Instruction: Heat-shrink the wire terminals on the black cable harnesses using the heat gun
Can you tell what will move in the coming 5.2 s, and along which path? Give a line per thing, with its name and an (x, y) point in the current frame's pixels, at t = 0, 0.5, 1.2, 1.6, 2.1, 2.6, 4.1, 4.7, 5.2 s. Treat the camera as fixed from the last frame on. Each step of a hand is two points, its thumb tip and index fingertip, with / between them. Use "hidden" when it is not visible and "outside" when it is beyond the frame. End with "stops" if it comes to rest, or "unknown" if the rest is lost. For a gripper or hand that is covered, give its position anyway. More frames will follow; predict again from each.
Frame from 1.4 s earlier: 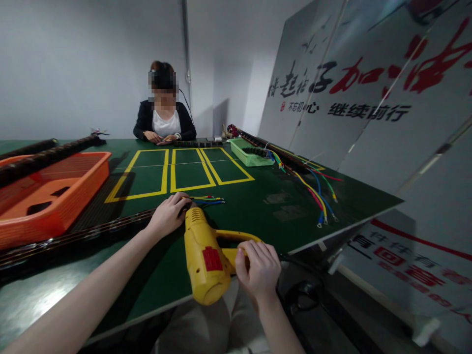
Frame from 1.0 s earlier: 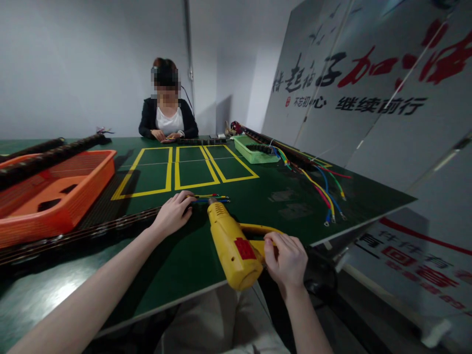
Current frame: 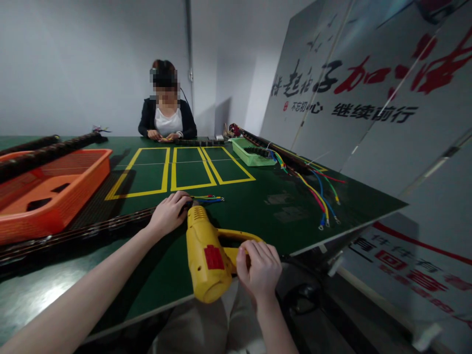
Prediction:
yellow heat gun: (206, 254) (215, 252) (252, 240) (236, 242) (212, 249) (235, 244) (215, 249) (247, 242) (242, 243)
left hand: (187, 208)/(192, 201) (186, 209)/(192, 202) (186, 208)/(192, 202) (187, 208)/(192, 202) (186, 209)/(192, 202) (186, 209)/(192, 202) (193, 207)/(195, 198) (192, 201)/(197, 198) (191, 199)/(195, 194)
right hand: (243, 246)/(241, 253) (251, 245)/(248, 251) (285, 236)/(281, 242) (267, 240)/(265, 247) (247, 244)/(245, 248) (270, 239)/(266, 243) (252, 247)/(248, 246) (283, 246)/(276, 244) (279, 247)/(273, 247)

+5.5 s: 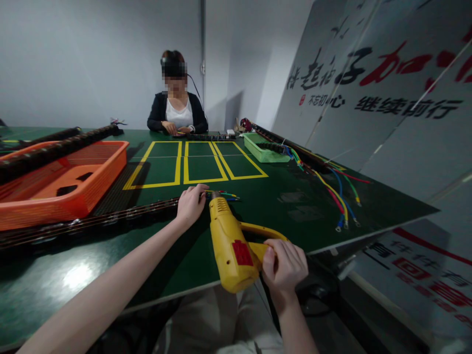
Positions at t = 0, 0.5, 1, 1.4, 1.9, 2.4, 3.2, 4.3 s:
yellow heat gun: (232, 245) (230, 245) (248, 239) (247, 238) (218, 237) (229, 237) (237, 232) (255, 234)
left hand: (204, 193)/(208, 189) (203, 193)/(208, 190) (205, 194)/(208, 193) (204, 196)/(206, 196) (203, 200)/(208, 196) (206, 205)/(207, 194) stops
right hand: (270, 247)/(265, 246) (270, 246)/(263, 244) (286, 241)/(280, 242) (271, 245)/(270, 237) (243, 241)/(246, 242) (257, 237)/(258, 239) (266, 238)/(265, 238) (287, 240)/(284, 240)

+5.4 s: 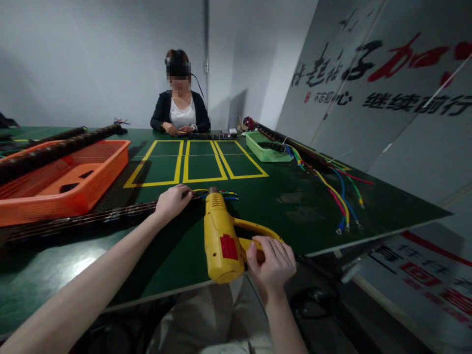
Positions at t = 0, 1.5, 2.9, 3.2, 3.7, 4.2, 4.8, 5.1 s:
yellow heat gun: (223, 238) (210, 234) (213, 234) (204, 237) (221, 231) (229, 227) (200, 240) (203, 240)
right hand: (254, 242)/(252, 241) (232, 241)/(234, 230) (200, 283)/(222, 217) (188, 287)/(213, 218) (208, 280)/(228, 215) (212, 272)/(238, 213) (179, 293)/(209, 223) (185, 292)/(212, 223)

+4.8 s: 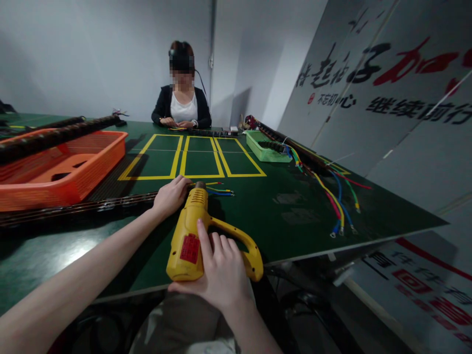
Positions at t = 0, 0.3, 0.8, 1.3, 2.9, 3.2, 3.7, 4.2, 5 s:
yellow heat gun: (190, 236) (193, 237) (217, 230) (210, 232) (181, 252) stops
black cable harness: (96, 207) (98, 208) (96, 207) (95, 208) (105, 206) (116, 198) (133, 191) (243, 152) (268, 135)
left hand: (188, 186)/(191, 184) (188, 184)/(190, 183) (187, 186)/(192, 185) (188, 186)/(193, 185) (171, 200)/(172, 190) (175, 193)/(174, 183) (183, 188)/(187, 173) (199, 218)/(206, 218) (200, 207)/(204, 220)
right hand: (166, 288)/(201, 219) (171, 288)/(203, 219) (198, 277)/(228, 215) (184, 279)/(221, 216) (193, 201)/(191, 185) (196, 189)/(189, 171) (204, 185)/(204, 168) (287, 151)/(295, 129) unknown

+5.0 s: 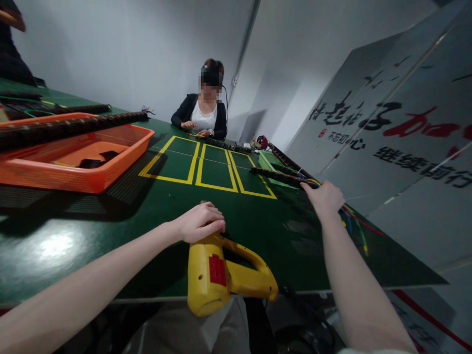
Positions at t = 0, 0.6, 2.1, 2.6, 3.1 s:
yellow heat gun: (210, 269) (210, 259) (211, 251) stops
black cable harness: (292, 165) (308, 157) (288, 171) stops
black cable harness: (59, 128) (59, 128) (61, 128) (60, 125) (106, 159)
left hand: (225, 223)/(223, 235) (225, 214)/(222, 229) (95, 129)/(57, 123) (91, 138)/(48, 129) (71, 180)/(61, 150)

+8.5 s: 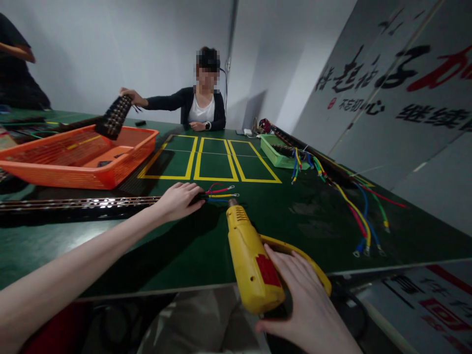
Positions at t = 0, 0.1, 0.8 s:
yellow heat gun: (252, 260) (253, 259) (221, 258)
right hand: (260, 318)/(268, 246) (252, 321)/(265, 239) (203, 318)/(230, 238)

